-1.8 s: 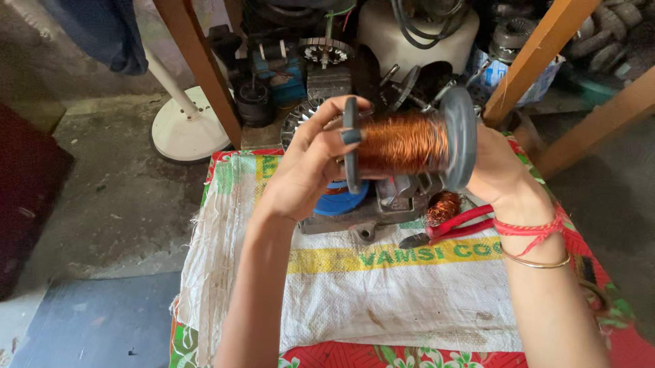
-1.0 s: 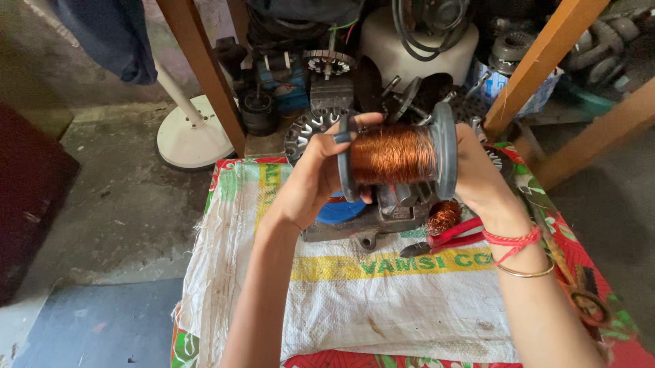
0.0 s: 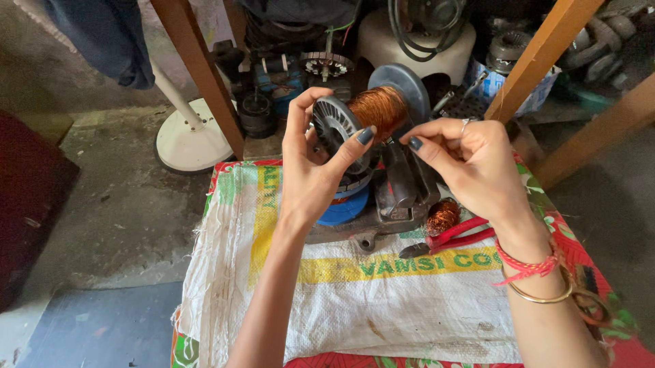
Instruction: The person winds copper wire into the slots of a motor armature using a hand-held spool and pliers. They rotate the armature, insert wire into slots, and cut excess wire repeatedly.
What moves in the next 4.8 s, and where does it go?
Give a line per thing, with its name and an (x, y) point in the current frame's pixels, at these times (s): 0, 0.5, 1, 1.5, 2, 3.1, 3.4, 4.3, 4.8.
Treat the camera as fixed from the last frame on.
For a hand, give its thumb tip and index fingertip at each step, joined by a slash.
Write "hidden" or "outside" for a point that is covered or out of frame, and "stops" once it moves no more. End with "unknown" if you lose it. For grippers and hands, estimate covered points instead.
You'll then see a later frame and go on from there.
grey spool of copper wire: (372, 114) (374, 110) (373, 164) (377, 173) (385, 154) (365, 155) (390, 212) (365, 117) (361, 137)
left hand: (370, 137)/(333, 91) (319, 123)/(330, 93) (320, 138)/(361, 100) (348, 165)/(364, 103) (373, 175)/(366, 105) (303, 126)/(346, 94) (360, 187)/(392, 148) (322, 124)/(312, 87) (294, 112)/(337, 88)
right hand: (419, 144)/(408, 140) (408, 165)/(394, 161) (409, 171)/(399, 165) (423, 145)/(406, 139) (450, 137)/(423, 112) (411, 158)/(401, 161) (413, 165)/(402, 167) (395, 161)/(378, 169) (398, 172)/(391, 184)

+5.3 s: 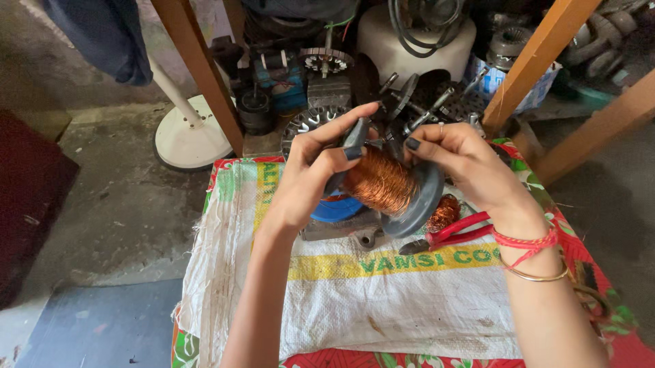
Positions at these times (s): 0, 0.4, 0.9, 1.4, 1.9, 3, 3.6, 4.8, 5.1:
grey spool of copper wire: (381, 180) (389, 157) (358, 106) (364, 127) (383, 171) (369, 120) (378, 121) (382, 122) (376, 119)
left hand: (347, 159)/(373, 108) (374, 162)/(367, 103) (320, 119)/(309, 88) (309, 103)/(340, 87) (371, 162)/(380, 121) (355, 134)/(331, 98) (349, 134)/(331, 98) (352, 134)/(340, 108) (335, 130)/(331, 103)
right hand: (414, 148)/(407, 161) (435, 131)/(425, 134) (398, 155)/(378, 152) (389, 151)/(395, 158) (397, 148)/(395, 149) (397, 158)/(378, 156) (399, 165)/(381, 168) (405, 163)/(382, 162) (415, 155)/(391, 164)

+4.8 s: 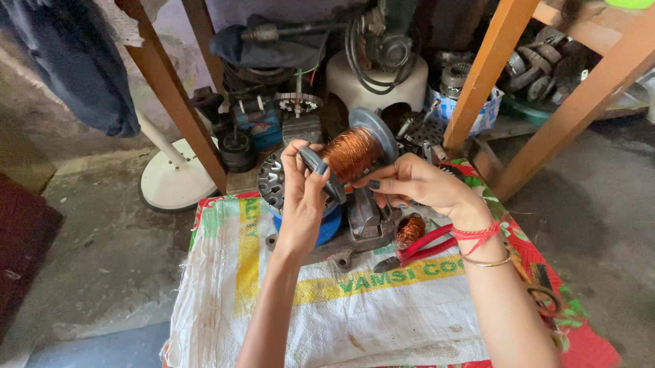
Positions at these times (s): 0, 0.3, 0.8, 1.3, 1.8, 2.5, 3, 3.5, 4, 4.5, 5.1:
grey spool of copper wire: (349, 153) (343, 152) (335, 153) (323, 141) (342, 163) (369, 225) (373, 226) (354, 188) (330, 147) (333, 172) (357, 226)
left hand: (323, 166)/(311, 144) (308, 164)/(302, 141) (295, 162)/(292, 140) (272, 156)/(293, 142) (278, 158)/(311, 136) (333, 203)/(361, 177) (354, 216)/(361, 184) (345, 204)/(332, 160) (315, 167)/(281, 141) (267, 161)/(302, 140) (334, 201)/(354, 175)
right hand: (375, 188)/(355, 188) (381, 180)/(362, 190) (425, 153)/(408, 171) (362, 202)/(352, 203) (374, 179)/(368, 178) (384, 206)/(382, 208) (388, 202)/(383, 202) (392, 177)/(391, 172) (370, 174)/(368, 165) (379, 192)/(374, 191) (382, 198)/(378, 190)

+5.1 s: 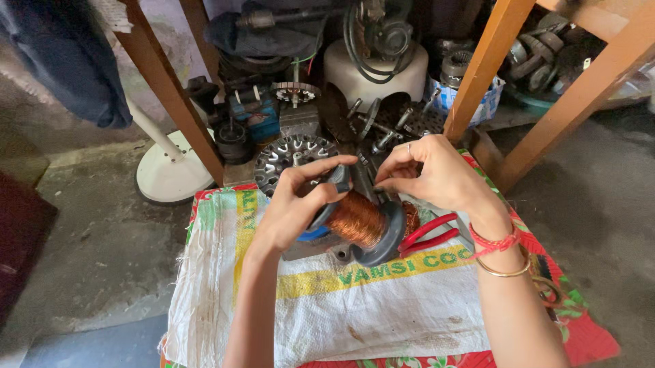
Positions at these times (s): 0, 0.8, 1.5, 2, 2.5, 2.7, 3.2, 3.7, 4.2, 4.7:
grey spool of copper wire: (356, 218) (332, 145) (310, 143) (330, 176) (283, 142) (284, 142) (217, 143) (180, 147) (277, 189) (401, 263)
small tangled copper wire bundle: (409, 218) (409, 218) (406, 223) (401, 223) (329, 270) (324, 269) (380, 260) (487, 212) (493, 209) (460, 191)
left hand: (333, 193)/(353, 166) (326, 155)/(298, 135) (245, 146)/(285, 133) (266, 144)/(318, 139) (222, 147)/(279, 127) (223, 146)/(281, 126) (171, 158)/(225, 127) (141, 167)/(194, 133) (221, 160)/(278, 144) (396, 222)/(413, 215)
right hand: (382, 189)/(378, 181) (371, 165)/(366, 155) (384, 187)/(376, 187) (387, 184)/(379, 173) (380, 224)/(374, 213) (354, 270)/(353, 250) (380, 278)/(371, 253) (504, 219)/(477, 194) (488, 231)/(479, 195) (467, 200)/(445, 173)

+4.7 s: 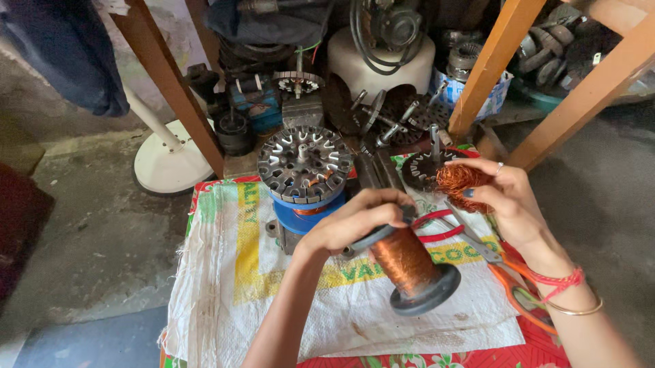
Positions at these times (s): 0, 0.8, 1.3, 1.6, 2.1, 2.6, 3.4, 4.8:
grey spool of copper wire: (404, 259) (350, 280) (278, 292) (216, 274) (176, 246) (199, 239) (183, 229) (185, 225)
small tangled copper wire bundle: (466, 187) (538, 160) (561, 162) (643, 168) (560, 170) (460, 173) (486, 195) (486, 195)
left hand: (401, 217)/(417, 211) (367, 244)/(367, 233) (249, 257)/(316, 241) (154, 220)/(234, 220) (68, 210)/(166, 203) (74, 200)/(165, 194) (84, 193)/(168, 186) (104, 185)/(177, 177)
right hand: (473, 196)/(451, 169) (550, 157)/(556, 138) (576, 139)/(579, 139) (616, 142)/(630, 138) (617, 170)/(629, 154) (462, 191)/(447, 179) (434, 261)/(479, 207) (436, 183)/(417, 152)

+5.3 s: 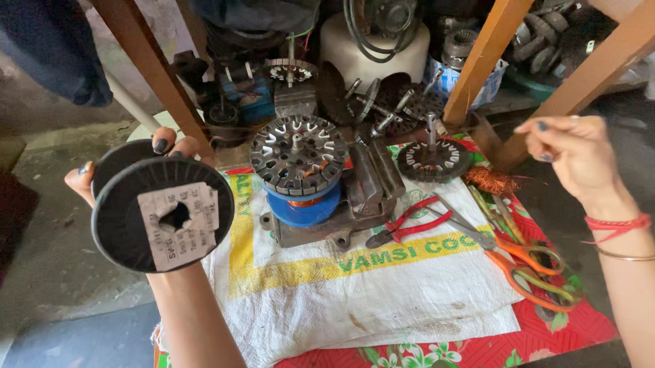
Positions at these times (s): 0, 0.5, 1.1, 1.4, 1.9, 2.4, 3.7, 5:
grey spool of copper wire: (157, 199) (169, 198) (273, 209) (332, 258) (244, 264) (262, 171) (315, 114) (329, 153)
left hand: (90, 173)/(165, 165) (84, 167)/(158, 157) (218, 159)/(287, 148) (335, 217)/(351, 163) (194, 219)/(273, 162) (163, 139)/(243, 118) (306, 140)/(280, 117) (307, 153)/(299, 123)
right hand: (537, 124)/(525, 133) (581, 129)/(574, 142) (525, 139)/(531, 147) (454, 106)/(453, 76) (393, 226)/(375, 227) (452, 260)/(404, 194) (366, 136)/(332, 162) (389, 161)/(363, 160)

